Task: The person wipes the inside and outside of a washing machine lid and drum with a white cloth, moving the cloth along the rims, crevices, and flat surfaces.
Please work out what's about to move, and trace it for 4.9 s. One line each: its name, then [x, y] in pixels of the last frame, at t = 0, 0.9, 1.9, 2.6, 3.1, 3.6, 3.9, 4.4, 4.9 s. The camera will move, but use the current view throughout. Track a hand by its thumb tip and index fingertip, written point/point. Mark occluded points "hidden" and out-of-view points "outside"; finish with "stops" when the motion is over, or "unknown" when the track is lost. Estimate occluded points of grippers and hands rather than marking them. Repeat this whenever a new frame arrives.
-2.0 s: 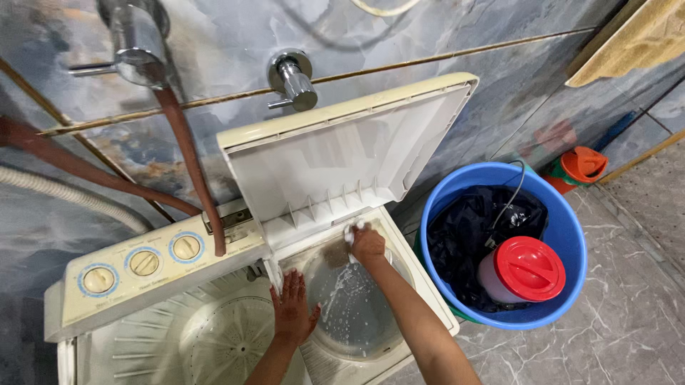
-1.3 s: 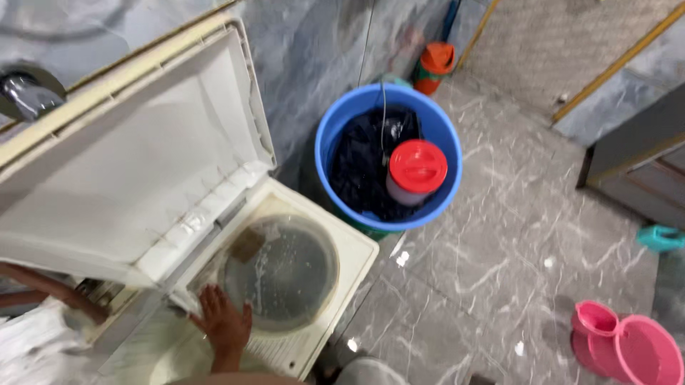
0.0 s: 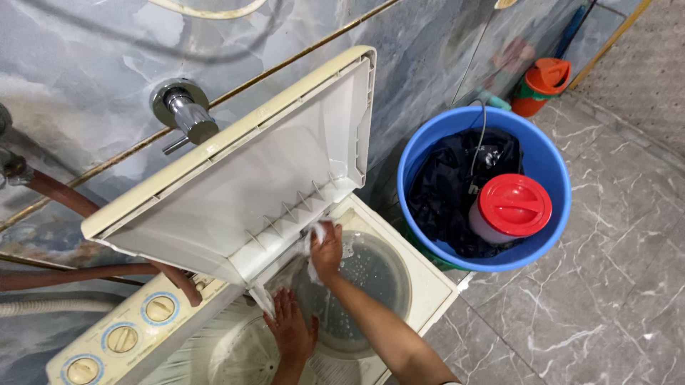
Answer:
white cloth: [317, 248] [309, 239] [306, 251] [309, 237] [308, 249] [315, 238] [311, 238] [308, 245] [335, 283]
left hand: [313, 314]/[289, 291] [298, 320]/[274, 297] [298, 315]/[272, 290] [299, 316]/[274, 294] [299, 320]/[274, 298] [296, 318]/[270, 296] [297, 316]/[269, 295] [299, 315]/[271, 293] [296, 310]/[272, 289]
right hand: [317, 227]/[326, 218] [315, 218]/[321, 217] [304, 229]/[305, 223] [298, 230]/[303, 222] [310, 223]/[317, 220] [302, 234]/[306, 228] [308, 225]/[315, 221] [303, 232]/[310, 225] [314, 306]/[314, 294]

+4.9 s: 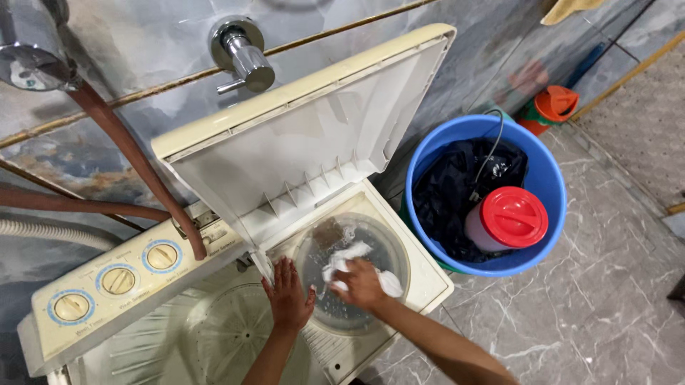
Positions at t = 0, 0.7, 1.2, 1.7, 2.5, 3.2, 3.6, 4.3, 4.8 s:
white cloth: [355, 267] [356, 229] [346, 219] [363, 211] [314, 247] [363, 205] [399, 234] [393, 209] [401, 216]
left hand: [312, 287]/[292, 263] [308, 289]/[291, 263] [306, 291]/[290, 266] [308, 290]/[291, 265] [285, 299]/[265, 276] [318, 289]/[309, 266] [328, 290]/[322, 266] stops
right hand: [332, 286]/[334, 275] [333, 230]/[338, 213] [344, 226]/[347, 200] [344, 213]/[351, 193] [299, 260]/[293, 239] [349, 218]/[359, 195] [384, 241]/[388, 218] [376, 209]/[385, 190] [379, 212]/[391, 204]

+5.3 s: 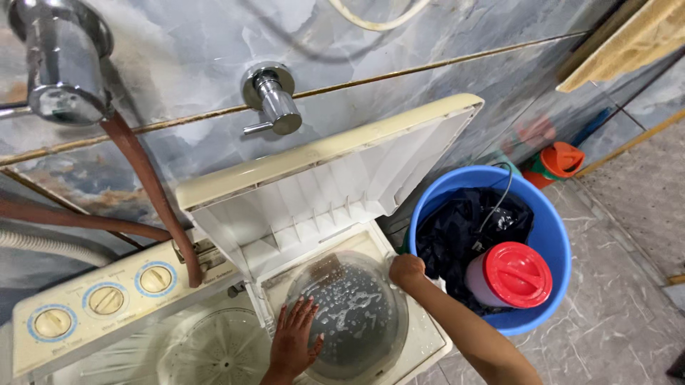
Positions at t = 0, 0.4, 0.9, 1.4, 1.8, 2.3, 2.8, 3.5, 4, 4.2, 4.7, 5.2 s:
white cloth: [417, 274] [420, 247] [410, 240] [441, 311] [456, 294] [421, 318] [420, 315] [381, 249] [438, 326] [405, 279] [402, 274] [432, 323]
right hand: [397, 267]/[401, 268] [388, 232]/[396, 233] [377, 233]/[381, 232] [418, 301]/[418, 291] [460, 305]/[458, 284] [420, 332]/[410, 316] [416, 305]/[415, 289] [377, 231]/[373, 221] [426, 307]/[422, 288] [396, 264]/[395, 252] [392, 256]/[390, 243] [425, 307]/[425, 293]

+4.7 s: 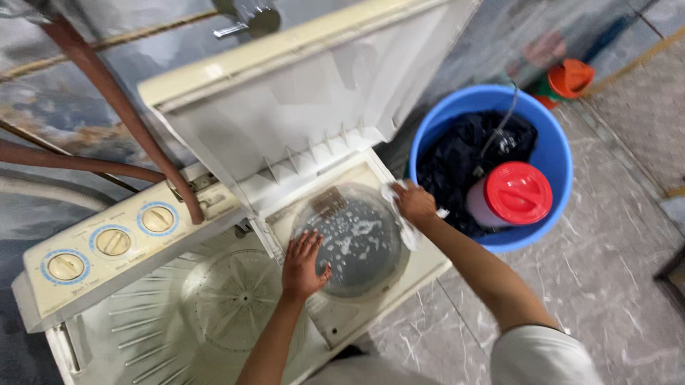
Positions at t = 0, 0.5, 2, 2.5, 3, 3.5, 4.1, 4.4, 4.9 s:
white cloth: [405, 216] [435, 260] [439, 301] [418, 315] [424, 315] [404, 324] [356, 338] [382, 263] [397, 252]
left hand: [326, 261]/[320, 236] [329, 261]/[322, 237] [349, 285]/[348, 250] [349, 286]/[348, 250] [348, 282]/[347, 248] [338, 285]/[340, 254] [345, 274]/[346, 257] [384, 307]/[378, 255] [389, 300]/[382, 245]
right hand: [394, 199]/[392, 186] [428, 245]/[428, 233] [432, 273]/[434, 263] [409, 295]/[407, 281] [419, 280]/[421, 271] [395, 304]/[393, 291] [350, 337]/[343, 327] [382, 272]/[393, 251] [384, 253]/[388, 236]

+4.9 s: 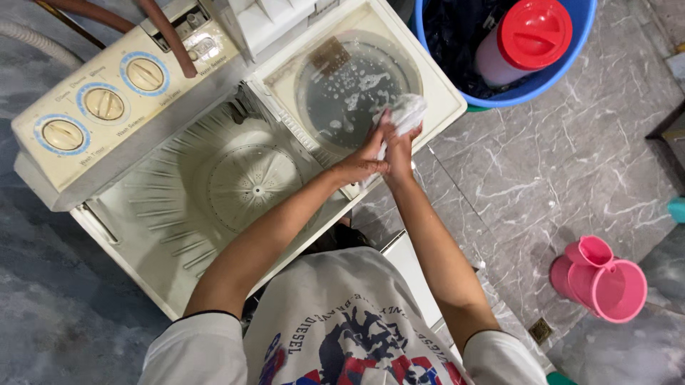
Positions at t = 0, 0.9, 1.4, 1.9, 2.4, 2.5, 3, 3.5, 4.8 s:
white cloth: [401, 118] [383, 185] [402, 170] [371, 201] [365, 191] [369, 189] [371, 183] [393, 165] [387, 177]
left hand: [392, 167]/[386, 111] [344, 186]/[334, 123] [319, 183]/[337, 134] [319, 177]/[339, 132] [313, 176]/[336, 137] [315, 170]/[337, 133] [317, 176]/[337, 133] stops
right hand: [389, 118]/[391, 105] [365, 198]/[366, 178] [382, 181]/[394, 167] [362, 197]/[357, 187] [358, 195]/[348, 187] [355, 192]/[356, 191] [351, 197]/[350, 194] [365, 169]/[356, 164] [365, 201]/[358, 199]

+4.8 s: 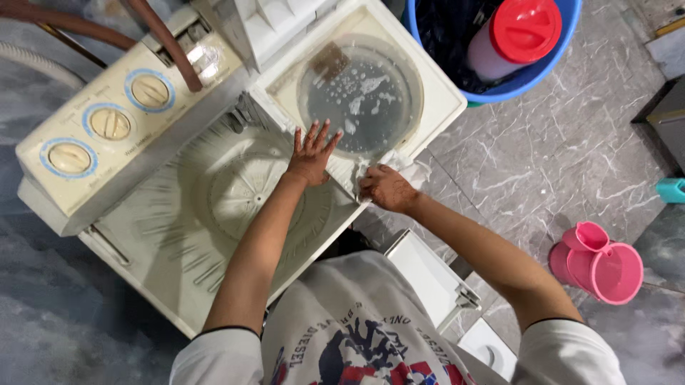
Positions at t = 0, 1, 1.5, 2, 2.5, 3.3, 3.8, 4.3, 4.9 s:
white cloth: [394, 173] [396, 173] [419, 155] [395, 176] [421, 158] [409, 165] [418, 152] [368, 177] [359, 182]
left hand: [326, 175]/[340, 130] [325, 177]/[338, 132] [325, 179]/[338, 133] [326, 180]/[340, 132] [324, 184]/[339, 137] [324, 182]/[338, 135] [310, 179]/[328, 134] [295, 160]/[304, 133] [298, 164]/[306, 130]
right hand: [373, 200]/[366, 198] [365, 197]/[358, 194] [383, 170]/[385, 170] [368, 188]/[369, 190] [388, 177]/[385, 174] [370, 196]/[358, 187] [399, 153]/[394, 150] [343, 201]/[330, 174] [342, 176]/[333, 176]

